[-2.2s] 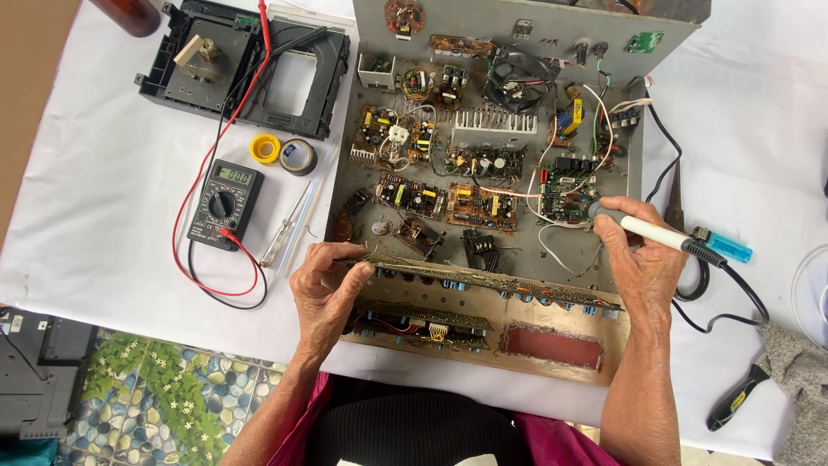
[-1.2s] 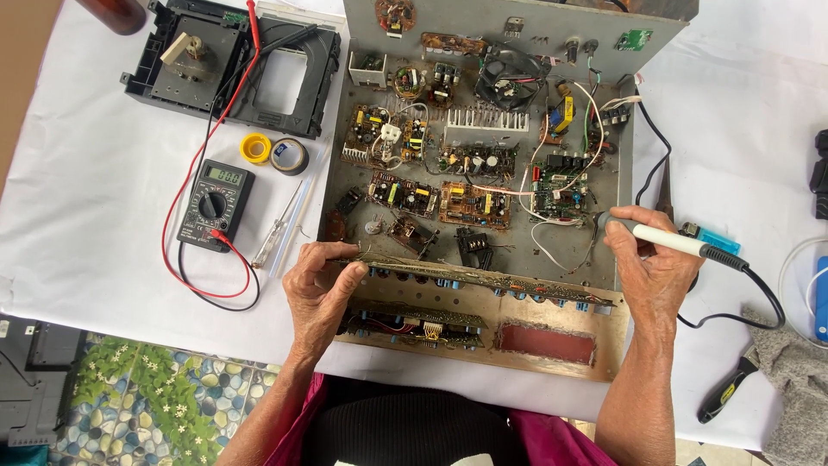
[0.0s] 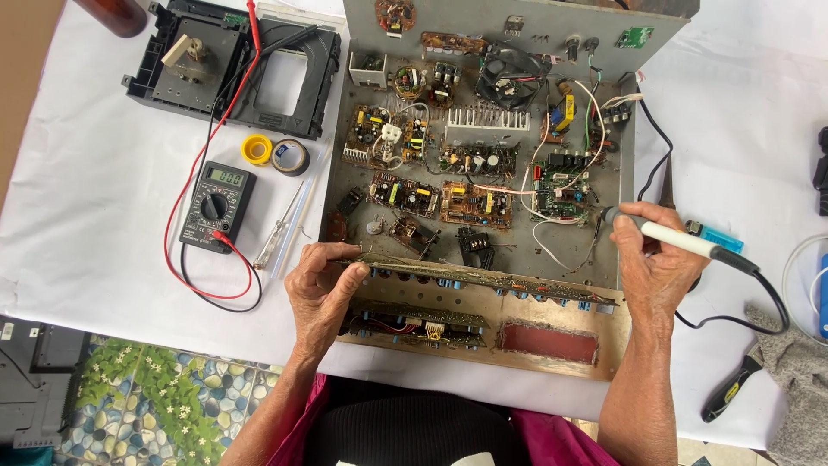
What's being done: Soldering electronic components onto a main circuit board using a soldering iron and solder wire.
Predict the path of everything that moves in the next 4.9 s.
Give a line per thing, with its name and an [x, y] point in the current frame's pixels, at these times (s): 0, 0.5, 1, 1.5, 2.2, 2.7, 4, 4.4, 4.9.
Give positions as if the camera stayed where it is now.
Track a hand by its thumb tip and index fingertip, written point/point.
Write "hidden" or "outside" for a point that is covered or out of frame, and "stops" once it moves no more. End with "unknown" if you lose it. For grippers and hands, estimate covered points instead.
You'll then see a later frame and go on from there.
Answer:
white and gray soldering iron: [660, 232] [634, 224] [606, 221] [609, 224] [608, 227] [609, 231] [617, 247] stops
right hand: [624, 218]/[624, 208] [592, 217]/[590, 203] [558, 216]/[561, 200] [565, 217]/[567, 201] [564, 218]/[565, 204] [564, 222]/[566, 209] [580, 212]/[571, 212] [564, 214]/[562, 210] [575, 214]/[569, 215]

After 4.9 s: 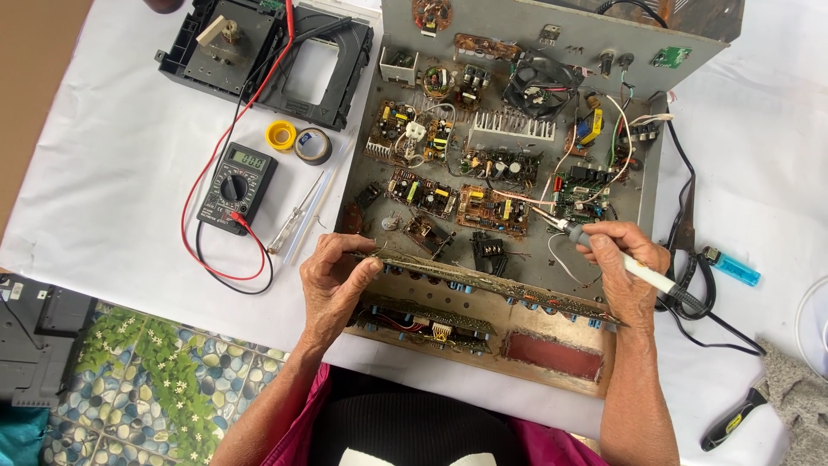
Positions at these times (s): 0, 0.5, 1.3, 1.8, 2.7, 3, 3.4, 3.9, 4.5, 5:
right hand: [595, 229]/[589, 229] [598, 231]/[591, 233] [600, 235]/[592, 237] [598, 235]/[591, 237] [588, 245]/[587, 247] [590, 244]/[591, 244] [591, 242]/[592, 245] [585, 243]/[584, 245] stops

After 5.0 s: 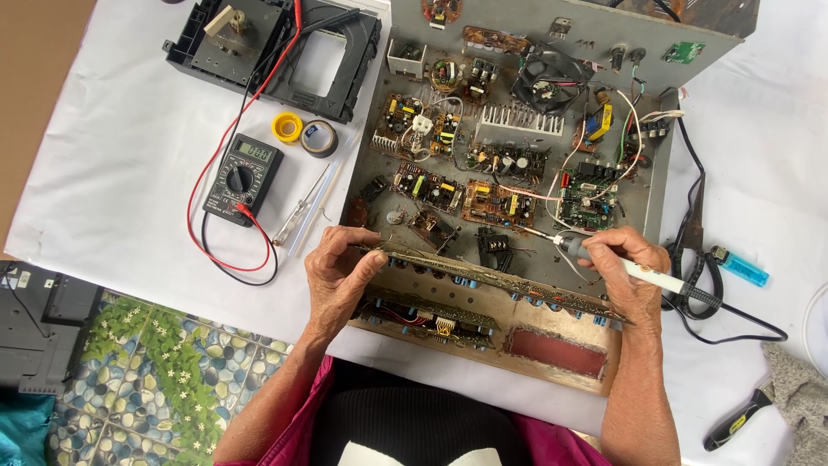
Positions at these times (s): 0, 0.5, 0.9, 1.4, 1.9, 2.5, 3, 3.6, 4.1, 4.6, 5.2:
white and gray soldering iron: [634, 269] [629, 268] [623, 268] [614, 266] [616, 251] [576, 235] [563, 231] [555, 206] [563, 211] [574, 187] [564, 192]
right hand: [590, 241]/[589, 244] [588, 242]/[586, 243] [580, 246]/[580, 245] [569, 269]/[577, 247] [571, 255]/[574, 236] [537, 243]/[537, 222] [524, 234]/[523, 218] [517, 212]/[522, 205] [522, 202]/[527, 200] [528, 191]/[543, 189] [520, 196]/[542, 191]

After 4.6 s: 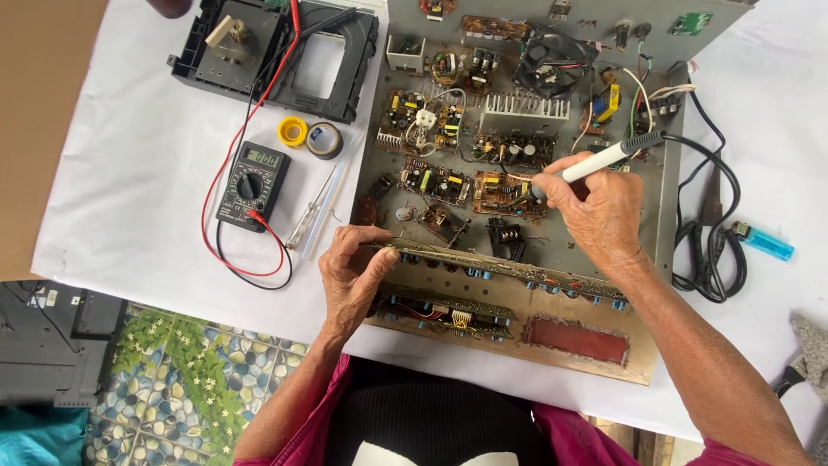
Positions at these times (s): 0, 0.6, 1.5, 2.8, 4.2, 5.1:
white and gray soldering iron: [582, 168] [572, 174] [587, 162] [576, 169] [570, 185] [579, 177]
left hand: [395, 248]/[389, 239] [394, 246]/[388, 237] [395, 245]/[389, 236] [379, 248]/[377, 230] [488, 212]/[493, 177] [488, 206]/[495, 176]
right hand: [535, 176]/[550, 173] [527, 182]/[550, 175] [558, 179]/[572, 164] [550, 181]/[559, 178] [547, 194]/[551, 187] [552, 177]/[561, 175]

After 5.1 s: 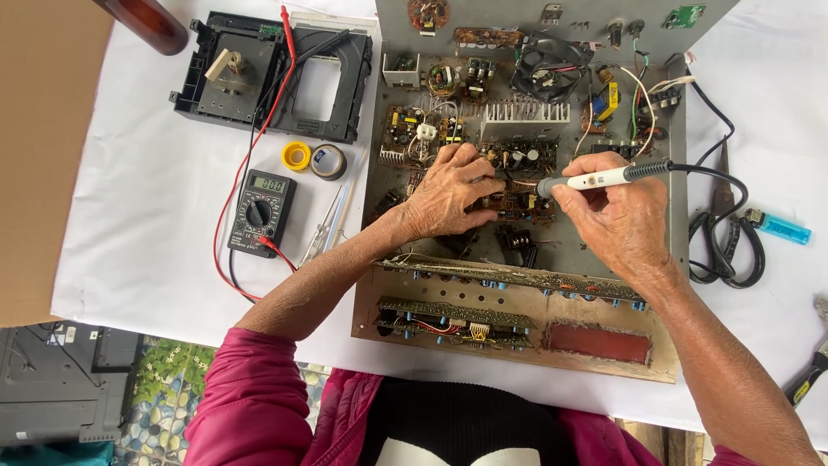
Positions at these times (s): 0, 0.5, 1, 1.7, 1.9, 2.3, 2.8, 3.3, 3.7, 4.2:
white and gray soldering iron: [587, 181] [588, 187] [586, 172] [577, 172] stops
right hand: [560, 182]/[570, 181] [559, 186]/[573, 177] [554, 179]/[566, 171] [544, 173]/[566, 171] [546, 174]/[564, 173] [539, 174]/[558, 169] [546, 171]/[565, 171] [537, 166]/[556, 165] [539, 167]/[556, 164] [546, 168]/[558, 173]

